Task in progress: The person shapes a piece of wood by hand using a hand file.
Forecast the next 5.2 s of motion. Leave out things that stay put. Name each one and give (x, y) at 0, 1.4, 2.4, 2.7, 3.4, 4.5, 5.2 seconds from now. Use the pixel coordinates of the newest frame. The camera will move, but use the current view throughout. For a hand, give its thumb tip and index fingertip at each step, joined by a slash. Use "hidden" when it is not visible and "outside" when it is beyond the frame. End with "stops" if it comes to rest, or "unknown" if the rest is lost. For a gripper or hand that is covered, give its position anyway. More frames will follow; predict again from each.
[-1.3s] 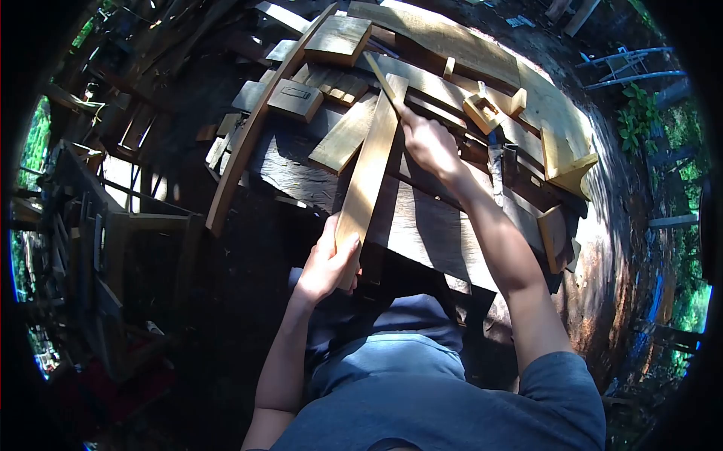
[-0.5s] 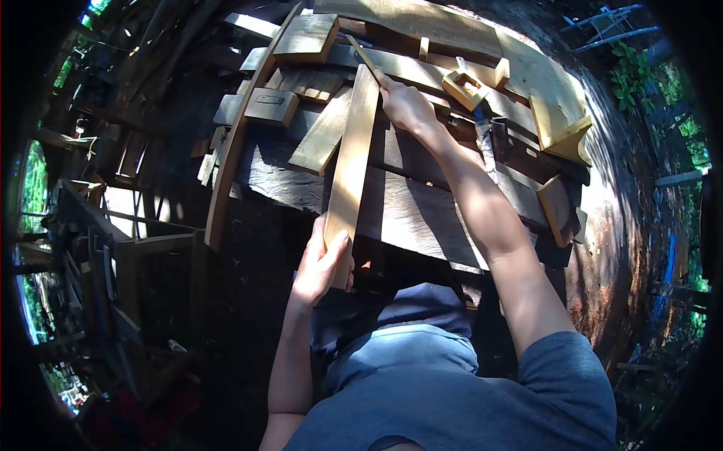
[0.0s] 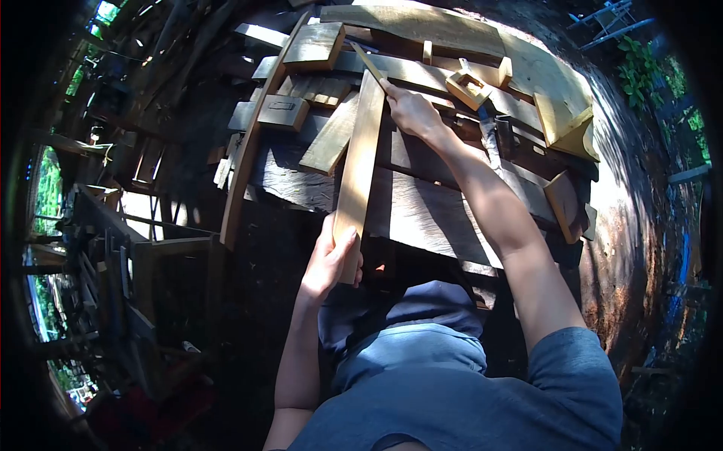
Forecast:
flat hand file: (372, 69) (357, 95) (366, 79) (387, 70) (359, 81) (368, 60) (357, 84)
right hand: (392, 101)/(384, 81) (396, 130)/(384, 108) (400, 111)/(390, 91) (409, 101)/(401, 82) (398, 115)/(386, 95) (387, 82)/(379, 67) (392, 112)/(381, 94)

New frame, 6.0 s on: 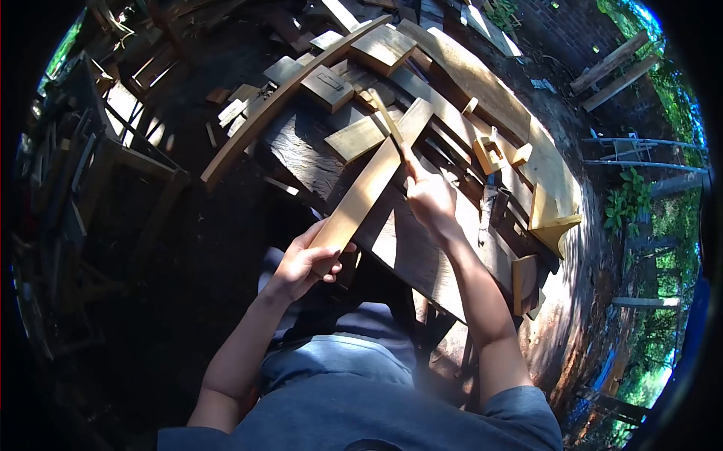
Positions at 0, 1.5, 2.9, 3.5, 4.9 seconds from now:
long wooden plank: (368, 186) (386, 186) (390, 179) (388, 183) (389, 176)
flat hand file: (389, 121) (433, 93) (439, 98) (444, 112) (419, 106)
left hand: (336, 249)/(340, 221) (344, 231)/(353, 210) (345, 235)/(348, 206) (343, 239)/(346, 211) (327, 200)/(358, 226)
right hand: (411, 172)/(408, 143) (437, 134)/(438, 116) (446, 124)/(445, 109) (446, 141)/(448, 123) (422, 155)/(421, 136)

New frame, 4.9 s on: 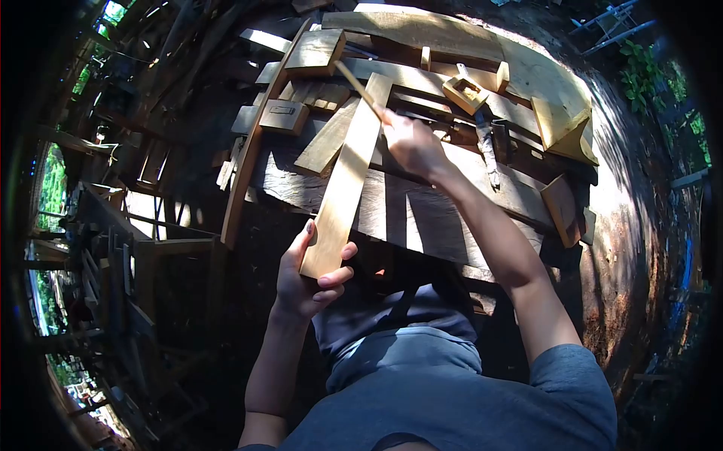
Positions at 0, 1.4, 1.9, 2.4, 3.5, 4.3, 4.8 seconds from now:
flat hand file: (359, 89) (364, 71) (365, 70) (368, 71) (357, 99) (342, 130) (329, 150)
left hand: (304, 220)/(340, 231) (320, 229)/(339, 214) (316, 228)/(342, 224) (316, 227)/(341, 220) (319, 230)/(341, 219) (309, 228)/(342, 232) (315, 235)/(349, 238)
right hand: (387, 132)/(380, 114) (387, 105)/(378, 94) (385, 109)/(380, 93) (390, 106)/(381, 90) (395, 150)/(382, 122) (394, 177)/(382, 157) (386, 190)/(370, 166)

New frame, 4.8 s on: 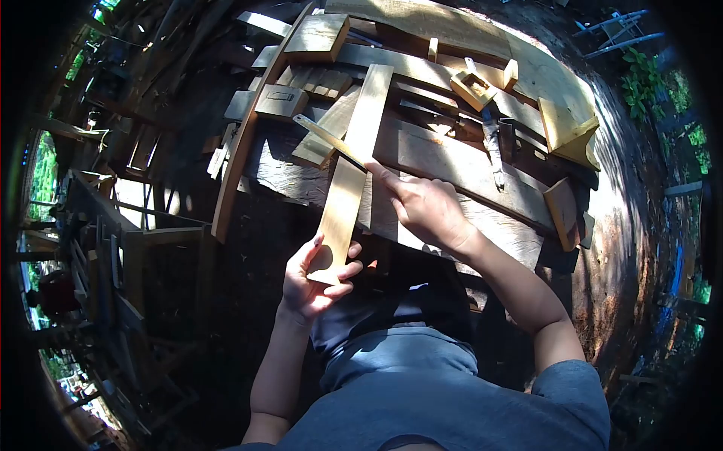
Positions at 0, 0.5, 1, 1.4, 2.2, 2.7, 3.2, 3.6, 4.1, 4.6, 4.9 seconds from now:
flat hand file: (331, 141) (347, 110) (359, 84) (376, 60) (344, 123) (334, 143) (349, 75) (362, 82) (359, 90) (360, 86) (361, 81)
left hand: (314, 233)/(350, 236) (324, 235)/(351, 241) (342, 240)/(326, 195) (353, 249)/(339, 198) (350, 260)/(343, 201) (348, 259)/(338, 202) (291, 223)/(328, 219) (302, 221)/(335, 216) stops
right hand: (390, 186)/(374, 160) (392, 152)/(382, 141) (397, 136)/(387, 116) (400, 106)/(393, 84) (401, 182)/(387, 149) (400, 193)/(384, 162) (372, 113)/(372, 106) (402, 139)/(388, 116) (397, 150)/(390, 122) (395, 143)/(385, 119) (393, 131)/(389, 116)

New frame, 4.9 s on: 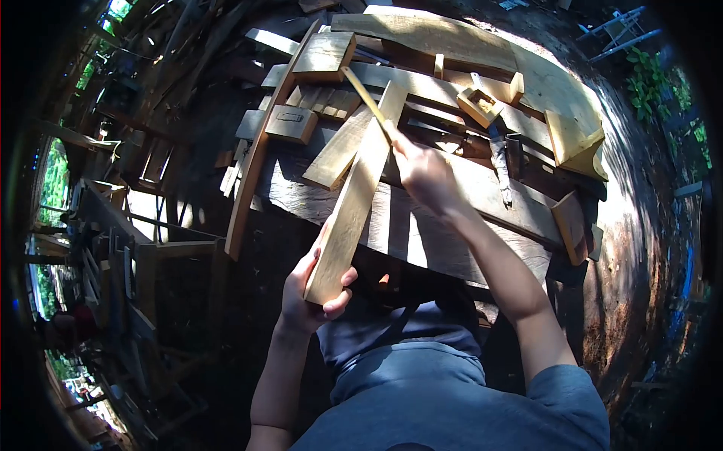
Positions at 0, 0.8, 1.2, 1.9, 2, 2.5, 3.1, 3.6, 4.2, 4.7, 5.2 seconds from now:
long wooden plank: (358, 188) (362, 189) (366, 195) (374, 192) (372, 192) (379, 188) (378, 187) (381, 189) (382, 190) (381, 191) (376, 188)
flat hand file: (368, 103) (365, 122) (406, 83) (394, 89) (369, 115) (404, 87) (387, 105) (378, 101) (389, 127) (402, 111) (399, 97)
left hand: (313, 246)/(344, 238) (325, 242)/(336, 219) (333, 251)/(342, 215) (335, 243)/(351, 220) (332, 242)/(349, 219) (339, 247)/(355, 223) (337, 244)/(354, 220) (341, 246)/(363, 231) (342, 248)/(367, 237) (347, 254)/(371, 241) (338, 254)/(363, 245)
right hand: (401, 153)/(397, 137) (415, 179)/(403, 153) (422, 123)/(418, 99) (419, 146)/(410, 115) (418, 187)/(406, 150) (427, 150)/(421, 126) (422, 167)/(414, 135) (410, 169)/(408, 138) (409, 195)/(407, 161) (407, 182)/(407, 155) (410, 163)/(411, 138)

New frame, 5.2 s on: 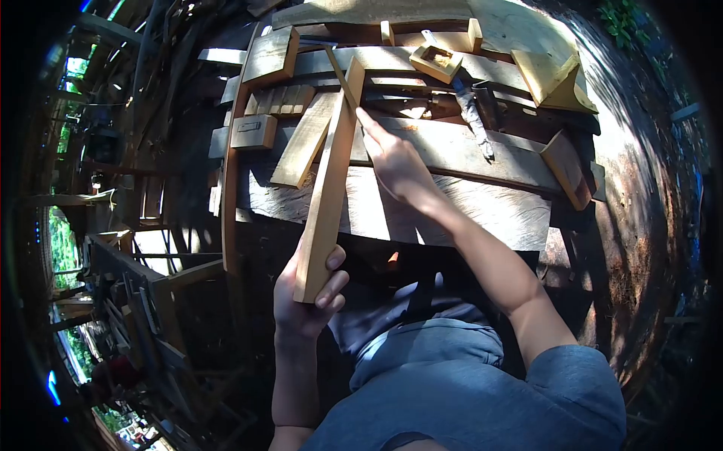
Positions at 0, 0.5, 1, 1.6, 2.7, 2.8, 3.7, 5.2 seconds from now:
long wooden plank: (330, 178) (325, 178) (328, 180) (337, 180) (335, 180) (336, 177) (308, 176) (304, 184)
flat hand file: (341, 78) (316, 77) (327, 63) (341, 50) (319, 102) (336, 62) (308, 85) (305, 92)
left hand: (308, 252)/(330, 239) (301, 253)/(322, 237) (307, 254)/(328, 236) (313, 251)/(336, 233) (338, 285)/(319, 215) (337, 284)/(319, 217) (300, 264)/(302, 245) (304, 259)/(293, 221)
right hand: (370, 141)/(366, 115) (364, 132)/(354, 120) (362, 115)/(357, 90) (366, 98)/(359, 75) (381, 145)/(357, 118) (372, 96)/(359, 79) (357, 128)/(349, 123) (355, 152)/(344, 123)

